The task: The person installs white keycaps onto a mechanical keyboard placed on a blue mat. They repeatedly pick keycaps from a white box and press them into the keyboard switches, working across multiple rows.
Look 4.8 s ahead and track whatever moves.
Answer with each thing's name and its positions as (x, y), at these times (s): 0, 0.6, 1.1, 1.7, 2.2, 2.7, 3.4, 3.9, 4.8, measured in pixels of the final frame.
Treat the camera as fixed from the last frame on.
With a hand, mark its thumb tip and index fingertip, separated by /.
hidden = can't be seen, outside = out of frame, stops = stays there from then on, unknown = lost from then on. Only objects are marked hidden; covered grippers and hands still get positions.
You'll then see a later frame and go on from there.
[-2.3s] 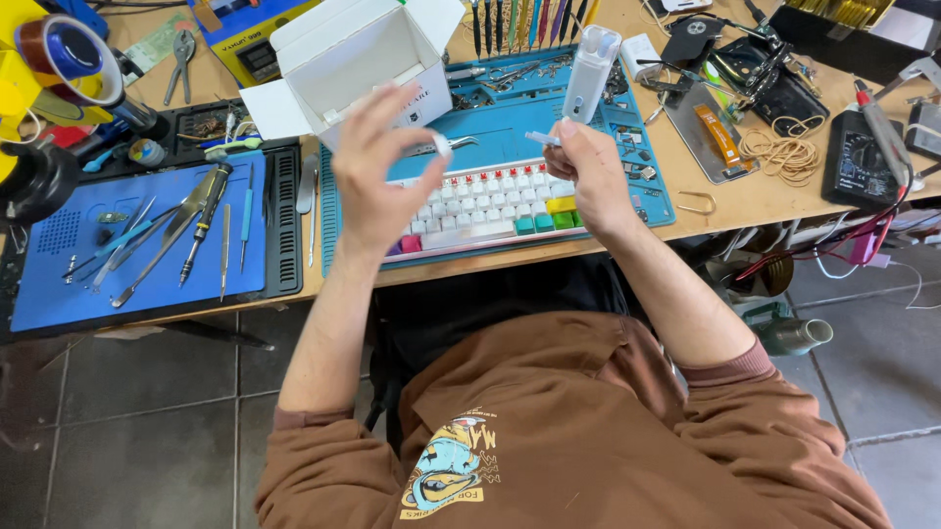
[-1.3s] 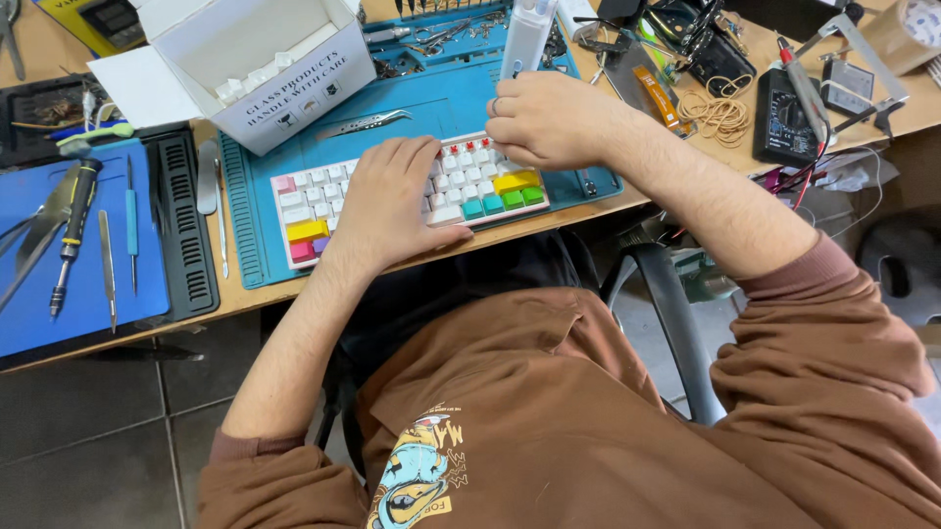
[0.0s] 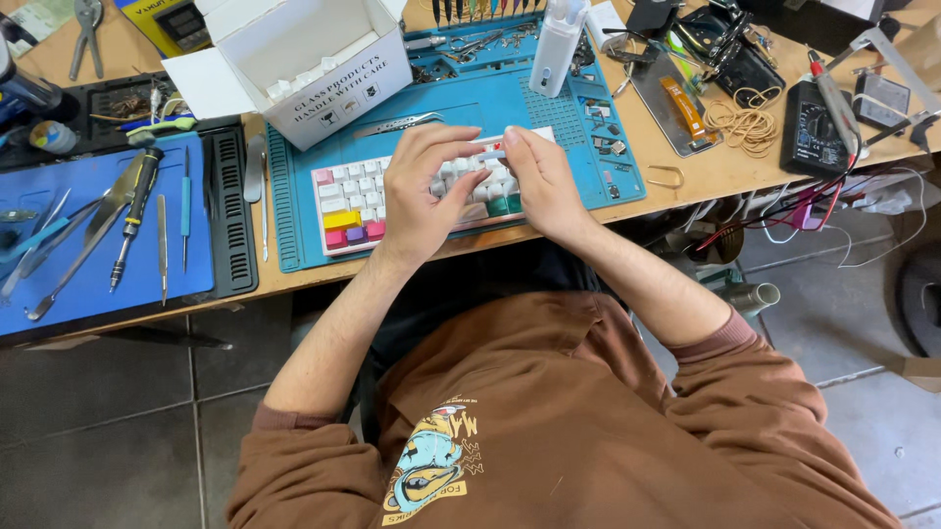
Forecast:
translucent keycap puller: (494, 154) (545, 123) hidden hidden hidden (514, 105) (482, 153) (478, 166) hidden
white keycap: (484, 163) (391, 101) hidden hidden hidden hidden hidden hidden hidden
white keycap: hidden hidden hidden hidden hidden (511, 119) (470, 163) (467, 174) hidden
left hand: (488, 166)/(482, 151) (398, 103)/(389, 86) (458, 195)/(433, 122) (471, 233)/(443, 150) (469, 236)/(444, 150) (469, 237)/(444, 153) (470, 167)/(468, 154) (468, 178)/(469, 171) (381, 106)/(358, 64)
right hand: (513, 134)/(503, 171) (567, 108)/(573, 146) (511, 138)/(540, 144) (494, 159)/(521, 151) (496, 154)/(520, 144) (514, 112)/(541, 109) (499, 126)/(483, 157) (492, 136)/(503, 177) (491, 145)/(520, 142)

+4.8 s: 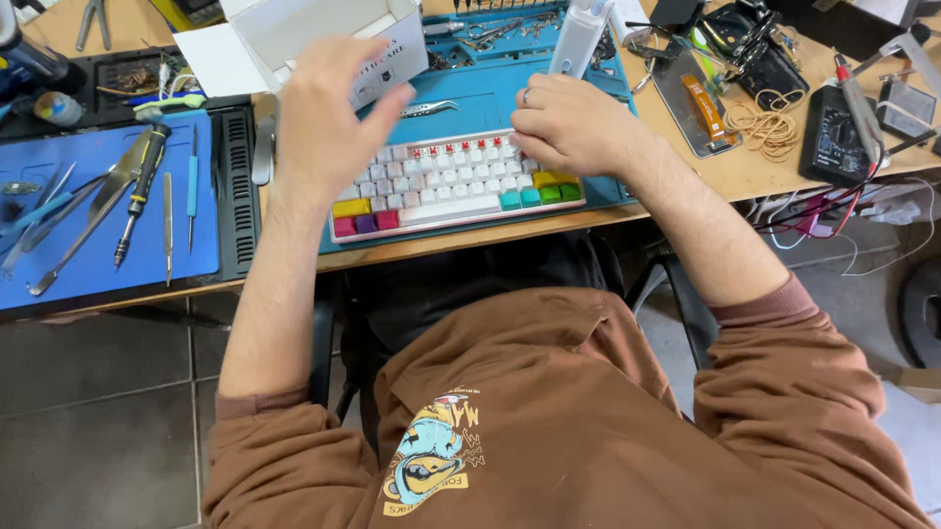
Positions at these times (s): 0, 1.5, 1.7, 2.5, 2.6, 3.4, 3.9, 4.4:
translucent keycap puller: hidden hidden (543, 34) (489, 156) (491, 156) hidden hidden (492, 105)
white keycap: hidden (506, 112) (526, 34) (478, 154) (480, 158) (340, 47) hidden hidden
left hand: (403, 93)/(382, 49) (480, 227)/(452, 143) (490, 223)/(451, 116) (484, 158)/(481, 147) (485, 160)/(482, 150) (356, 53)/(343, 16) (477, 228)/(447, 142) (477, 227)/(450, 144)
right hand: (510, 138)/(540, 136) (507, 109)/(544, 97) (555, 30)/(539, 67) (503, 145)/(497, 173) (501, 149)/(516, 185) (514, 146)/(541, 152) (496, 152)/(521, 146) (503, 110)/(531, 104)

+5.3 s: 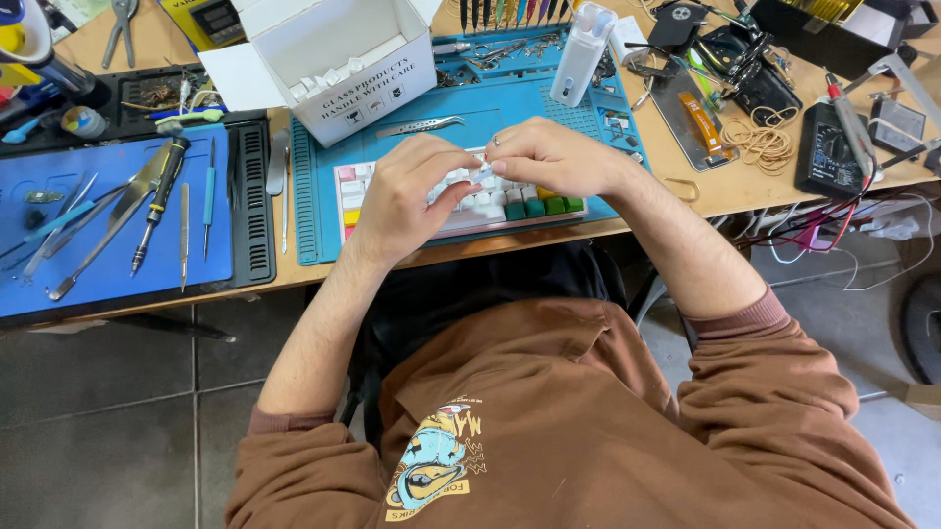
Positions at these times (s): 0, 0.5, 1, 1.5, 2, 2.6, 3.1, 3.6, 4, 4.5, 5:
translucent keycap puller: (484, 170) (488, 174) (514, 142) hidden hidden (463, 152) (495, 99) (486, 132) (483, 117) (479, 97) (474, 73)
white keycap: (475, 175) (479, 179) (319, 44) hidden hidden hidden hidden hidden hidden hidden hidden
white keycap: hidden hidden hidden hidden hidden (455, 157) (471, 179) hidden hidden hidden hidden
left hand: (475, 175)/(480, 163) (478, 180)/(480, 170) (322, 57)/(316, 20) (474, 234)/(451, 150) (477, 239)/(457, 154) (469, 162)/(455, 143) (475, 178)/(466, 163) (348, 52)/(326, 15) (463, 236)/(437, 153) (469, 243)/(434, 165) (467, 248)/(437, 156)
right hand: (492, 160)/(506, 188) (500, 167)/(524, 193) (519, 140)/(549, 155) (490, 163)/(516, 161) (476, 171)/(503, 161) (469, 132)/(512, 153) (511, 93)/(520, 135) (491, 135)/(513, 155) (468, 162)/(495, 158) (460, 175)/(485, 165) (482, 85)/(525, 88)

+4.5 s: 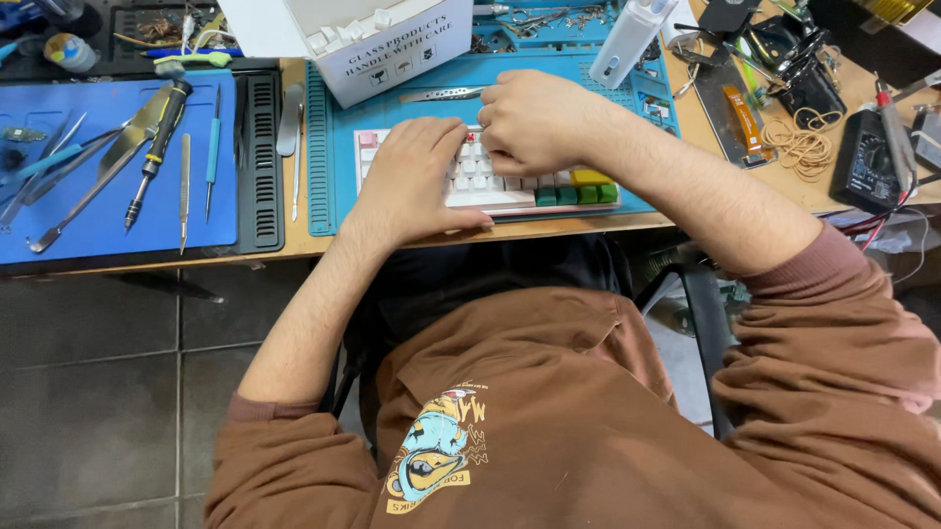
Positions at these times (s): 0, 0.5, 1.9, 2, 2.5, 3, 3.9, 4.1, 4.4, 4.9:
translucent keycap puller: (528, 74) (529, 47) (498, 120) (497, 116) (496, 98) (494, 75) (524, 96) (501, 108) hidden hidden
white keycap: hidden hidden hidden hidden hidden (479, 81) outside hidden hidden hidden
left hand: (494, 229)/(464, 143) (491, 235)/(468, 133) (446, 109)/(443, 88) (469, 177)/(456, 114) (478, 231)/(459, 134) (475, 157)/(446, 74) (387, 8)/(363, 1) (385, 11)/outside (447, 219)/(418, 121) (449, 229)/(413, 130)
right hand: (489, 155)/(516, 147) (536, 62)/(582, 69) (503, 119)/(529, 136) (488, 134)/(523, 142) (469, 157)/(501, 151) (500, 54)/(536, 95) (542, 77)/(564, 121) (512, 100)/(525, 119) (443, 123)/(483, 127) (418, 133)/(451, 125)

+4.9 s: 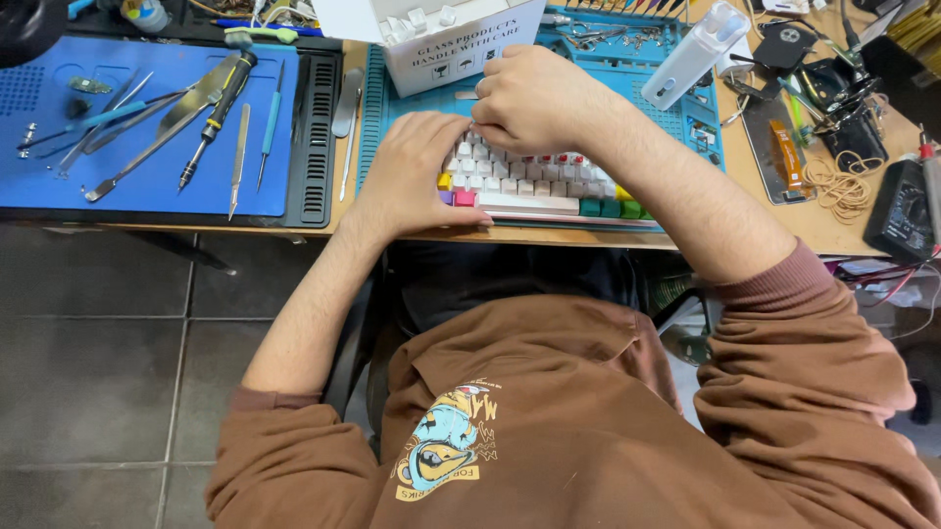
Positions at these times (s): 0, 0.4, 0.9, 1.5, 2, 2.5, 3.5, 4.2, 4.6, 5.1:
translucent keycap puller: hidden hidden (518, 22) (536, 131) (566, 107) (578, 121) hidden hidden (541, 127) (592, 88)
white keycap: hidden hidden (507, 34) (532, 130) (547, 145) hidden hidden hidden hidden hidden
white keycap: hidden hidden hidden hidden hidden hidden hidden hidden (537, 132) (554, 152)
left hand: (493, 227)/(472, 126) (495, 224)/(476, 123) (488, 224)/(475, 120) (543, 140)/(537, 123) (556, 147)/(546, 135) (462, 6)/outside (473, 222)/(448, 114) (473, 218)/(455, 107) (554, 152)/(551, 120) (558, 146)/(555, 136)
right hand: (473, 129)/(505, 126) (472, 136)/(503, 133) (518, 30)/(559, 49) (548, 111)/(539, 141) (593, 109)/(571, 136) (593, 113)/(594, 134) (465, 143)/(493, 135) unknown

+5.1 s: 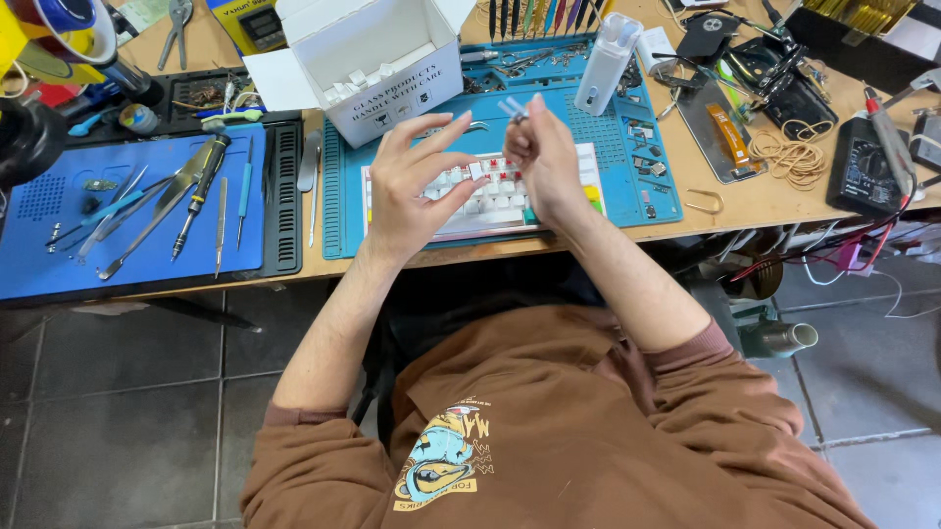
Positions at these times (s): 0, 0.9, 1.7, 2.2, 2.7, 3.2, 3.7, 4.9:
translucent keycap puller: (513, 109) hidden hidden hidden (479, 164) (492, 160) (491, 160) hidden
white keycap: hidden hidden hidden hidden (467, 168) (477, 168) (355, 34) hidden
left hand: (479, 165)/(473, 157) (425, 247)/(378, 150) (426, 246)/(357, 134) (421, 247)/(371, 141) (474, 176)/(458, 159) (486, 171)/(478, 161) (355, 36)/(345, 16) (425, 245)/(364, 145)
right hand: (534, 107)/(518, 141) (402, 154)/(439, 154) (396, 177)/(428, 167) unknown

